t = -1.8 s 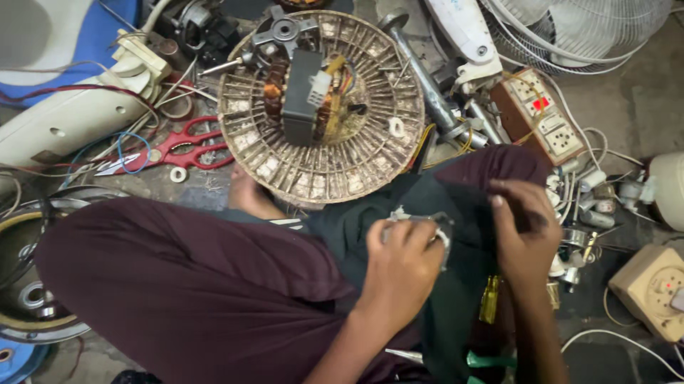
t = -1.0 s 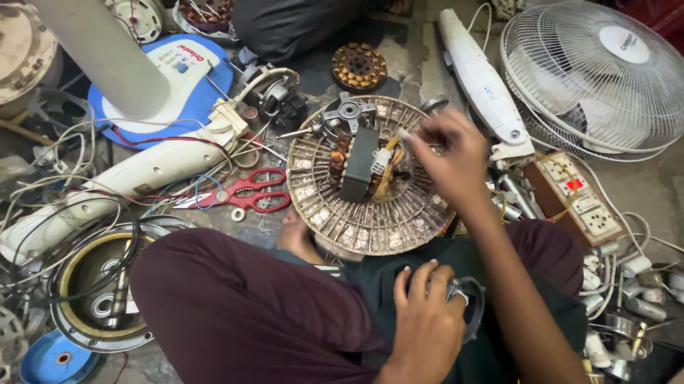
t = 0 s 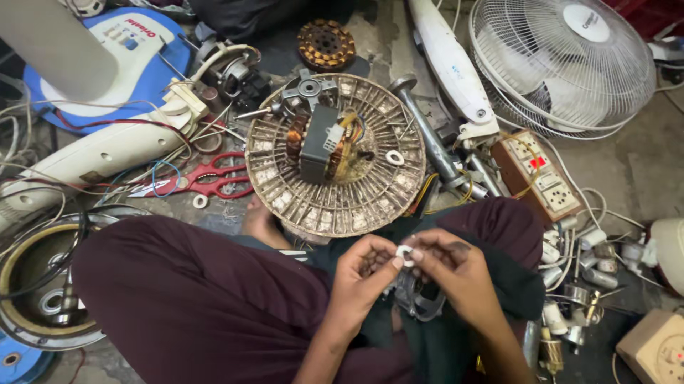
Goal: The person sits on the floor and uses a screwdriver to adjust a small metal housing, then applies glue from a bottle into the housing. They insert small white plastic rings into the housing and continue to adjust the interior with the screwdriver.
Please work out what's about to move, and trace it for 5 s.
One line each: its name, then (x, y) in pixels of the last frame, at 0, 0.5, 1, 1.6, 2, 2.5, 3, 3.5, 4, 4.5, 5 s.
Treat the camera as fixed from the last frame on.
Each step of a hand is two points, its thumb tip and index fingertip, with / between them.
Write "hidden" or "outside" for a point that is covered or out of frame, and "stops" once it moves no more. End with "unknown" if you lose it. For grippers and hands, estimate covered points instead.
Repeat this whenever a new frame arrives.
small round metal housing: (419, 293) (419, 293) (442, 286) (441, 277) (421, 270) stops
yellow-handled screwdriver: (492, 344) (492, 344) (499, 347) (454, 273) (416, 210) (443, 246) (461, 239) (434, 236) (429, 242) (407, 267) (448, 305)
white split ring: (405, 255) (392, 208) (392, 208) (392, 208) (396, 213) (409, 256) (397, 249) (388, 238) (394, 238) (375, 253) (363, 224)
left hand: (399, 263)/(396, 258) (392, 252)/(390, 244) (440, 327)/(437, 254) (407, 256)/(404, 244) (371, 244)/(369, 231) (404, 261)/(401, 260) (374, 249)/(380, 239) (397, 255)/(397, 247) (403, 258)/(399, 253) (381, 274)/(383, 273) (358, 233)/(353, 236)
right hand: (419, 255)/(413, 244) (450, 230)/(454, 201) (489, 332)/(511, 343) (515, 279)/(523, 263) (403, 223)/(404, 211) (419, 259)/(416, 260) (421, 247)/(413, 241) (413, 255)/(412, 249) (417, 258)/(417, 249) (395, 286)/(398, 282) (422, 320)/(426, 307)

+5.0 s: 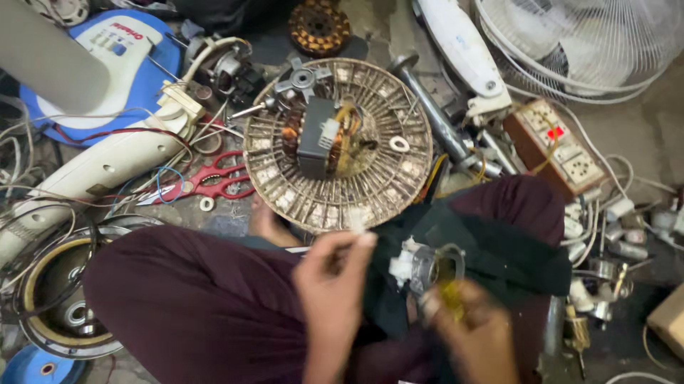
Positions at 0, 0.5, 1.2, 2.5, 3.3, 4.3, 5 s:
small round metal housing: (431, 268) (435, 278) (424, 279) (414, 276) (424, 279) stops
yellow-handled screwdriver: (451, 297) (462, 286) (431, 279) (420, 278) (455, 305) stops
white split ring: (357, 223) (364, 200) stops
left hand: (351, 233)/(348, 237) (439, 290)/(415, 250) (404, 297)/(401, 250) (404, 278)/(401, 252) (408, 279)/(405, 255) (406, 269)/(404, 253) (409, 270)/(405, 253)
right hand: (428, 312)/(430, 298) (452, 299)/(454, 295) (427, 287)/(431, 279) (423, 293)/(430, 272) (464, 322)/(457, 295) stops

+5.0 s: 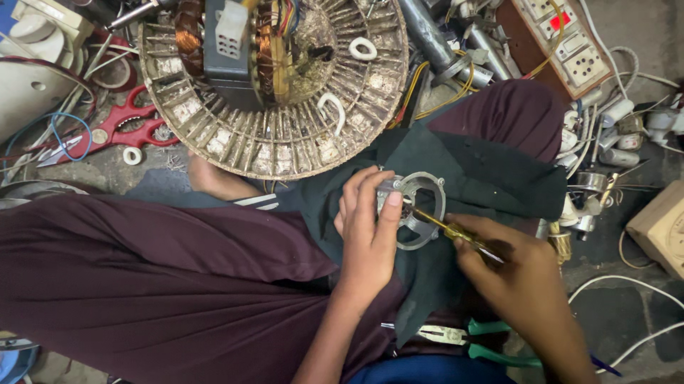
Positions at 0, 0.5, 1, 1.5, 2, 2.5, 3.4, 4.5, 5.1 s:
yellow-handled screwdriver: (450, 230) (447, 229) (453, 226) (454, 225) (448, 229) (450, 227) (424, 221) (442, 237) (435, 224)
right hand: (462, 248)/(457, 219) (458, 242)/(454, 220) (462, 236)/(457, 216) (462, 239)/(456, 218) (459, 244)/(455, 221) (457, 240)/(455, 216) (435, 245)/(431, 220) (441, 246)/(436, 223) (461, 239)/(437, 208)

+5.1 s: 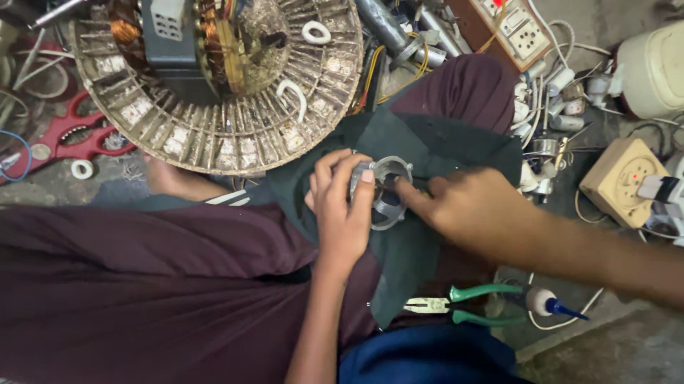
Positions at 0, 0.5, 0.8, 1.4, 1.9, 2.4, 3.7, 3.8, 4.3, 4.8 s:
yellow-handled screwdriver: (405, 204) (398, 193) (416, 213) (409, 215) (411, 216) (412, 214) (407, 215) (408, 215) (391, 192) (408, 199)
right hand: (430, 214)/(404, 188) (412, 206)/(396, 198) (417, 224)/(407, 199) (410, 221)/(399, 196) (409, 222)/(400, 199) (410, 220)/(401, 196) (404, 221)/(397, 198) (404, 220)/(397, 198) (406, 202)/(397, 191) (407, 183)/(386, 202)

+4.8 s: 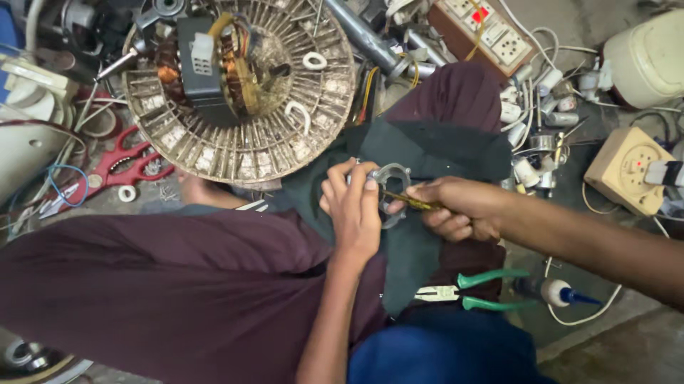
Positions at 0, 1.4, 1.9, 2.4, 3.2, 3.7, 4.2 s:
yellow-handled screwdriver: (415, 202) (400, 196) (406, 187) (413, 178) (403, 203) (394, 194) hidden
right hand: (412, 187)/(395, 206) (406, 201)/(397, 198) (394, 194)/(395, 199) (427, 193)/(419, 183) (410, 213)/(401, 195) (407, 200)/(400, 194) (417, 207)/(402, 192)

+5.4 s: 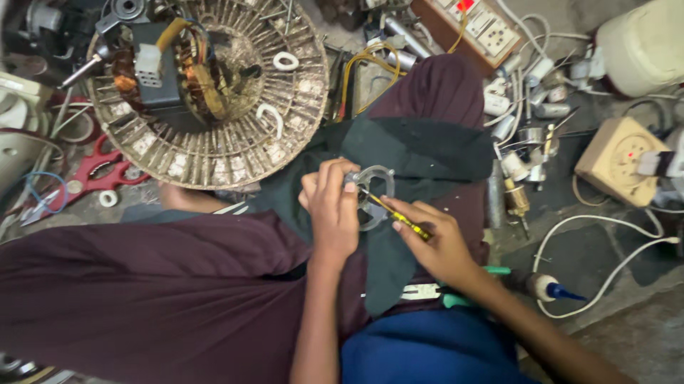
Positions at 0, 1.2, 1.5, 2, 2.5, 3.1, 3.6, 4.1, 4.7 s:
yellow-handled screwdriver: (399, 217) (377, 190) (386, 193) (375, 187) (398, 189) (404, 211) (402, 206) (384, 195) (395, 160)
right hand: (397, 225)/(387, 198) (404, 211)/(382, 198) (382, 202)/(373, 199) (387, 187)/(382, 187) (403, 193)/(392, 187) (398, 220)/(388, 199) (396, 215)/(388, 194) (397, 203)/(386, 193) (387, 178)/(389, 177)

